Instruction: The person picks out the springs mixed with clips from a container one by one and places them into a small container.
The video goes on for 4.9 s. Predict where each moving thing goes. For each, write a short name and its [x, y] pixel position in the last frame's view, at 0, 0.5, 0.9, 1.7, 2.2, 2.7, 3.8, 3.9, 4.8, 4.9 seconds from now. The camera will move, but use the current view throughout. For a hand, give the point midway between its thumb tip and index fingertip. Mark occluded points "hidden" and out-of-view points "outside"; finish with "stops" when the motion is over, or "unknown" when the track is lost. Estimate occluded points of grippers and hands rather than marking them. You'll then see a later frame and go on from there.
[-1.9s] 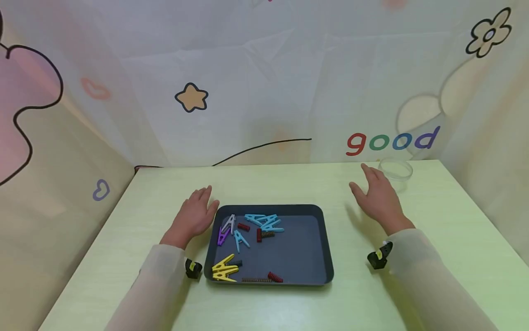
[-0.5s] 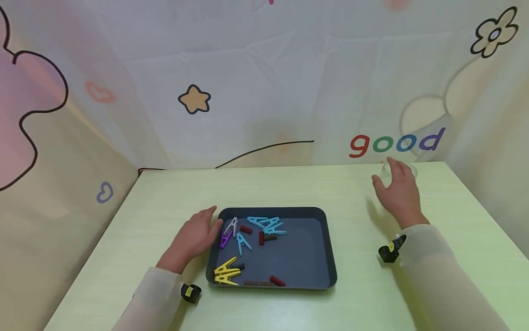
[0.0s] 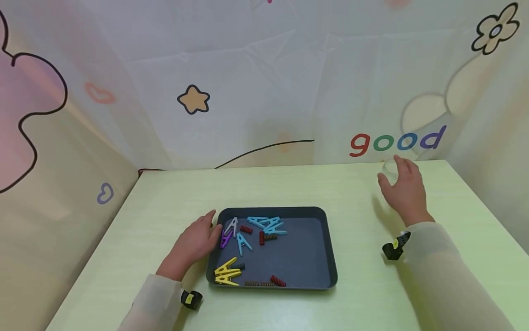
dark gray tray: [273, 247] [273, 247] [273, 247] [273, 248] [273, 249] [272, 249] [271, 243] [271, 243] [272, 236] [272, 236]
small clear round container: [398, 173] [398, 173] [398, 173] [397, 176] [398, 176] hidden [400, 184] [399, 185] [395, 194] [394, 195]
right hand: [384, 164] [391, 163] [392, 164] [394, 167] [395, 168] unknown

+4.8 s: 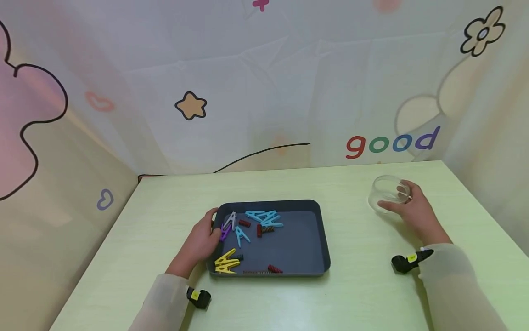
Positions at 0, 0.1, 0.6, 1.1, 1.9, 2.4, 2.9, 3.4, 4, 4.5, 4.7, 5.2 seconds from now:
small clear round container: [389, 194] [388, 195] [385, 199] [380, 204] [365, 210] [360, 213] [356, 215] [352, 217] [351, 218] stops
right hand: [385, 188] [385, 189] [382, 193] [376, 197] [362, 203] [357, 206] [354, 209] [350, 211] [346, 212] stops

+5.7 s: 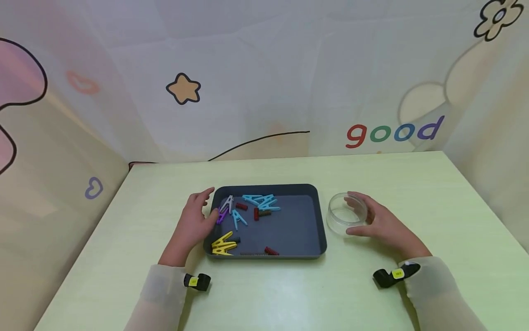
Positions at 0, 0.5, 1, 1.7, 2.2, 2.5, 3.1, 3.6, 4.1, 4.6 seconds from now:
left hand: [222, 197] [229, 197] [239, 202] [249, 208] [259, 215] [262, 218] [269, 229] [275, 237] [281, 243] [285, 247]

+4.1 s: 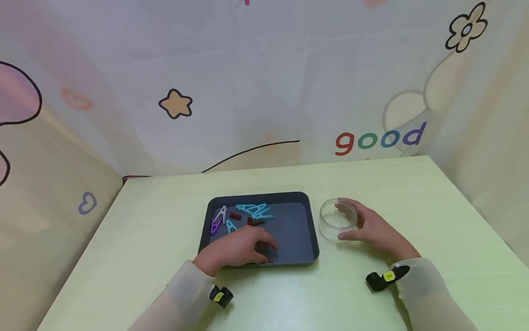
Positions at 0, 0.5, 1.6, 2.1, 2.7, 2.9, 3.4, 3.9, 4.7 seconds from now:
short red spring: [269, 260] hidden hidden hidden hidden hidden [277, 236] [285, 232] [298, 221]
left hand: [275, 250] [278, 254] [277, 251] [274, 250] [276, 246] [278, 242] [284, 234] [293, 229] [305, 220]

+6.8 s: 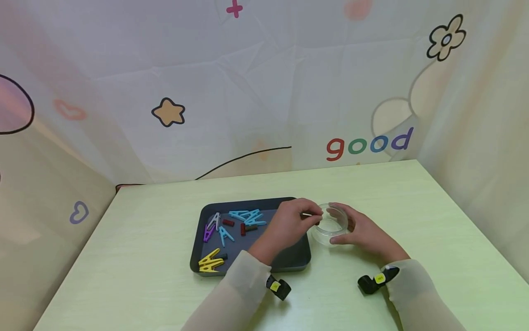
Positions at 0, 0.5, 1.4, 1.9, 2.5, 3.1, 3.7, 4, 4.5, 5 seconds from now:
left hand: [322, 214] [327, 214] [328, 219] [328, 219] [326, 218] [318, 215] [306, 214] [300, 214] [289, 216] [276, 212]

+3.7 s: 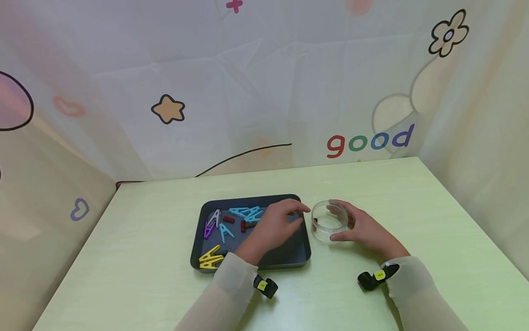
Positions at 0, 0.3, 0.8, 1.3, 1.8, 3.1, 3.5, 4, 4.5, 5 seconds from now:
left hand: [306, 211] [300, 211] [289, 213] [276, 210] [270, 211] [265, 215] [266, 217] [265, 220] stops

